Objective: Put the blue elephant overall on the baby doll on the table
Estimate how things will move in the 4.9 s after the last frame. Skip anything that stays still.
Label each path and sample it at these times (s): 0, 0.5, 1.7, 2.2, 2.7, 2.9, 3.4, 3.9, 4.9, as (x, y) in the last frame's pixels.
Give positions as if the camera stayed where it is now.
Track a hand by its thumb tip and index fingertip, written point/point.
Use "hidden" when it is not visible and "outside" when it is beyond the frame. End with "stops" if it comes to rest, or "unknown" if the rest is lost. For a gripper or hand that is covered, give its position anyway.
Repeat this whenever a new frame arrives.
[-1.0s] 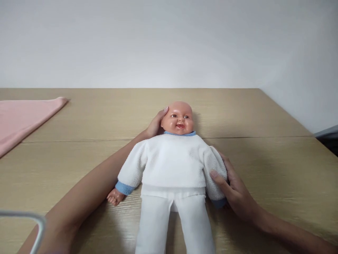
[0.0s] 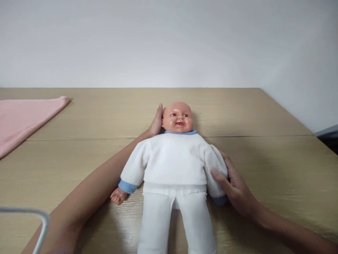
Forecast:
left hand: (162, 100)/(178, 104) (163, 103)/(180, 107) (166, 104)/(183, 110) stops

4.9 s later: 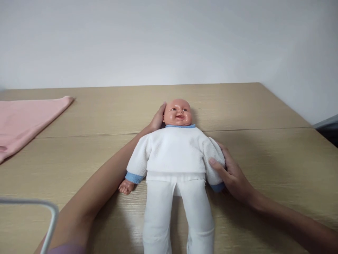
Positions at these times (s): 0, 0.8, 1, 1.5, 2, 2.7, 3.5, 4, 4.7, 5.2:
baby doll in white outfit: (176, 169) (176, 166) (176, 165) (176, 164) (176, 162) (177, 160) (177, 154) (181, 165) stops
left hand: (167, 101)/(181, 107) (163, 104)/(170, 107) (161, 107)/(166, 107) (154, 110)/(157, 112) (147, 117)/(151, 119) (158, 146)/(157, 130) (155, 139)/(152, 128) (139, 145)/(138, 140) outside outside
right hand: (210, 159)/(209, 142) (209, 157)/(209, 140) (210, 156)/(208, 140) (209, 156)/(209, 139) (209, 155)/(208, 139) (208, 151)/(208, 137) (215, 146)/(220, 130) (245, 225)/(264, 213) outside/(199, 236) outside

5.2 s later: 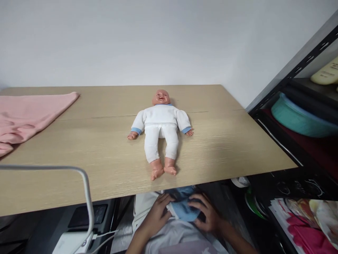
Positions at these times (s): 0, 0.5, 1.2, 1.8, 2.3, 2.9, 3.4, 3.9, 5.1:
blue elephant overall: (183, 205) (189, 210) (186, 230) (175, 206) (154, 185) (154, 158) (163, 158) (160, 157) (154, 166)
left hand: (171, 212)/(177, 204) (178, 230)/(183, 221) (187, 191)/(188, 174) (159, 170)/(168, 160) (153, 143)/(156, 141) (155, 138)/(155, 135) (152, 148)/(156, 139) (149, 175)/(158, 161) (142, 176)/(147, 183)
right hand: (196, 216)/(189, 203) (197, 187)/(195, 183) (188, 200)/(183, 181) (180, 180)/(182, 173) (174, 186)/(166, 170) (166, 164)/(153, 143) (162, 154)/(155, 149) (172, 159)/(155, 154) (174, 183)/(151, 172)

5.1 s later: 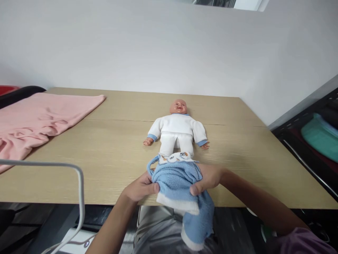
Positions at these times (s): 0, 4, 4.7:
blue elephant overall: (182, 187) (177, 169) (181, 178)
left hand: (159, 189)/(161, 195) (165, 164)/(162, 151) (190, 164)/(183, 157)

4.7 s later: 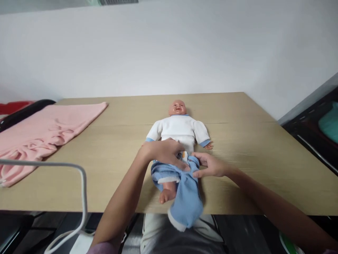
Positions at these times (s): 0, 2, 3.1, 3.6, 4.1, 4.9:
blue elephant overall: (182, 183) (186, 182) (186, 170) (184, 168) (187, 168) (190, 186)
left hand: (190, 168)/(184, 161) (184, 169)/(190, 170) (183, 169)/(189, 170) (175, 177)/(194, 166) (181, 164)/(192, 161) (190, 182)/(192, 177)
right hand: (193, 179)/(183, 164) (204, 186)/(195, 184) (210, 184)/(188, 170) (197, 174)/(190, 164) (200, 162)/(199, 161) (199, 191)/(200, 186)

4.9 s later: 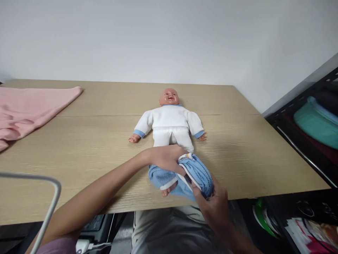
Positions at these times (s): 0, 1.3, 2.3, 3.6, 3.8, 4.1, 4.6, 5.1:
blue elephant overall: (184, 178) (182, 176) (182, 165) (178, 163) (178, 162) (178, 156) (178, 153) (175, 154)
left hand: (184, 174)/(186, 169) (185, 171)/(190, 157) (184, 166)/(187, 160) (164, 158)/(167, 152) (162, 152)/(162, 148) (164, 141)/(159, 143) (166, 135)/(163, 139) (156, 135)/(157, 139)
right hand: (193, 183)/(194, 177) (199, 178)/(204, 161) (202, 168)/(201, 163) (192, 147)/(192, 144) (192, 142)/(190, 140) (189, 134)/(189, 134) (187, 129)/(188, 133) (189, 133)/(190, 138)

